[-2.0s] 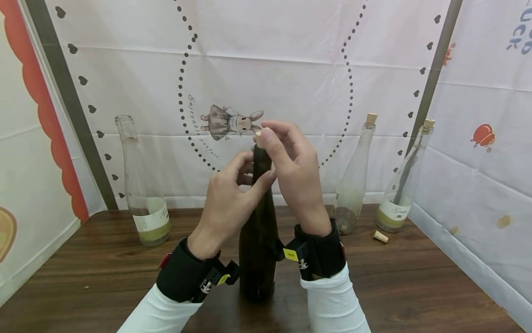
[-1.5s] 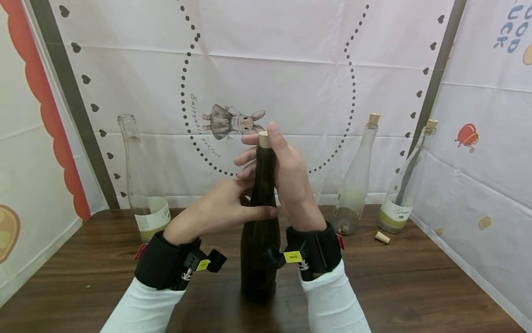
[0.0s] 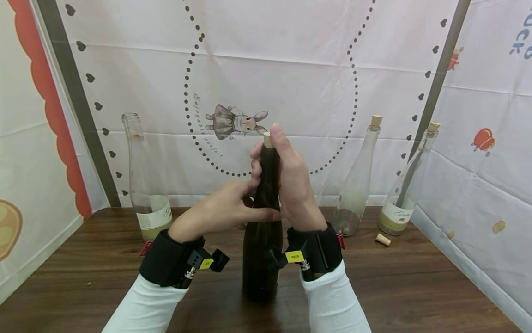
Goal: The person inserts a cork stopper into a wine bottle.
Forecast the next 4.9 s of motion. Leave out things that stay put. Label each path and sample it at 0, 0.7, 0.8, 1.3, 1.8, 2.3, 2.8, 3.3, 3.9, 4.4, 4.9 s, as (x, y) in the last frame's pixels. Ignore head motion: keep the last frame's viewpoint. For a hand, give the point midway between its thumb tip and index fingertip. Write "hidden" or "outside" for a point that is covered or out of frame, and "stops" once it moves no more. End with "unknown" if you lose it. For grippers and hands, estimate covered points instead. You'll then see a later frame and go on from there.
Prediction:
dark green wine bottle: (263, 227) (262, 228) (261, 228) (262, 227) (263, 227) (265, 227) (264, 228) (264, 228) (282, 202) (287, 187) (283, 180)
cork stopper: (269, 140) (269, 140) (268, 140) (268, 141) (270, 141) (272, 142) (272, 142) (272, 141) (293, 128) (298, 118) (293, 115)
left hand: (264, 204) (265, 204) (265, 203) (267, 201) (266, 205) (261, 226) (251, 224) (257, 217) (278, 190) (279, 172) (272, 166)
right hand: (254, 142) (254, 145) (254, 144) (254, 144) (250, 144) (245, 167) (247, 191) (248, 190) (268, 166) (275, 149) (273, 140)

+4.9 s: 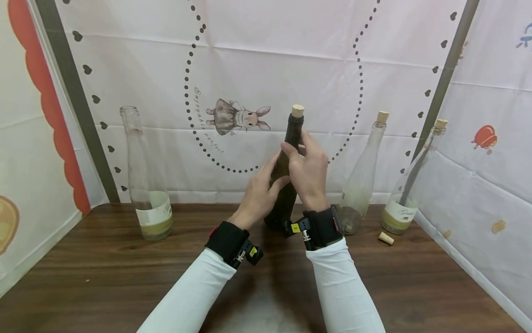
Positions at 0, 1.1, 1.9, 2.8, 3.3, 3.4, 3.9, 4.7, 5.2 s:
cork stopper: (298, 111) (286, 109) stops
clear labeled wine bottle: (145, 178) (145, 178) (145, 178) (145, 178) (145, 178) (145, 178) (150, 179) (206, 165) (251, 186)
left hand: (275, 163) (266, 166) (265, 168) (134, 126) (126, 149) (129, 149) (140, 147) (200, 128) (251, 153)
right hand: (276, 136) (271, 142) (271, 146) (291, 147) (327, 148) (332, 149) (363, 177) (375, 231) (374, 234)

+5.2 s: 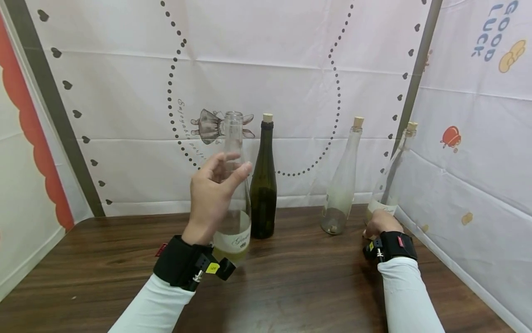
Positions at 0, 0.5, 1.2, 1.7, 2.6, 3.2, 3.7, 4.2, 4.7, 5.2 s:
clear labeled wine bottle: (233, 192) (256, 214) (262, 222) (268, 223) stops
cork stopper: hidden hidden (339, 176) (308, 137) (279, 136) (274, 138) (274, 140) (273, 142) stops
left hand: (234, 161) (259, 187) (264, 196) (272, 199) stops

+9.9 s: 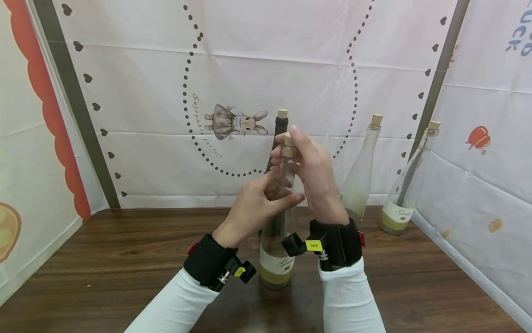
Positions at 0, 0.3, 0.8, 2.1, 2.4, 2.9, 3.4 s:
clear labeled wine bottle: (281, 220) (271, 210) (240, 185) (217, 180) stops
cork stopper: (289, 145) (281, 135) (232, 112) (210, 117) (211, 119) stops
left hand: (285, 192) (276, 183) (239, 157) (215, 153) stops
right hand: (272, 136) (272, 137) (265, 145) (257, 163) (257, 163) (256, 165) (255, 168)

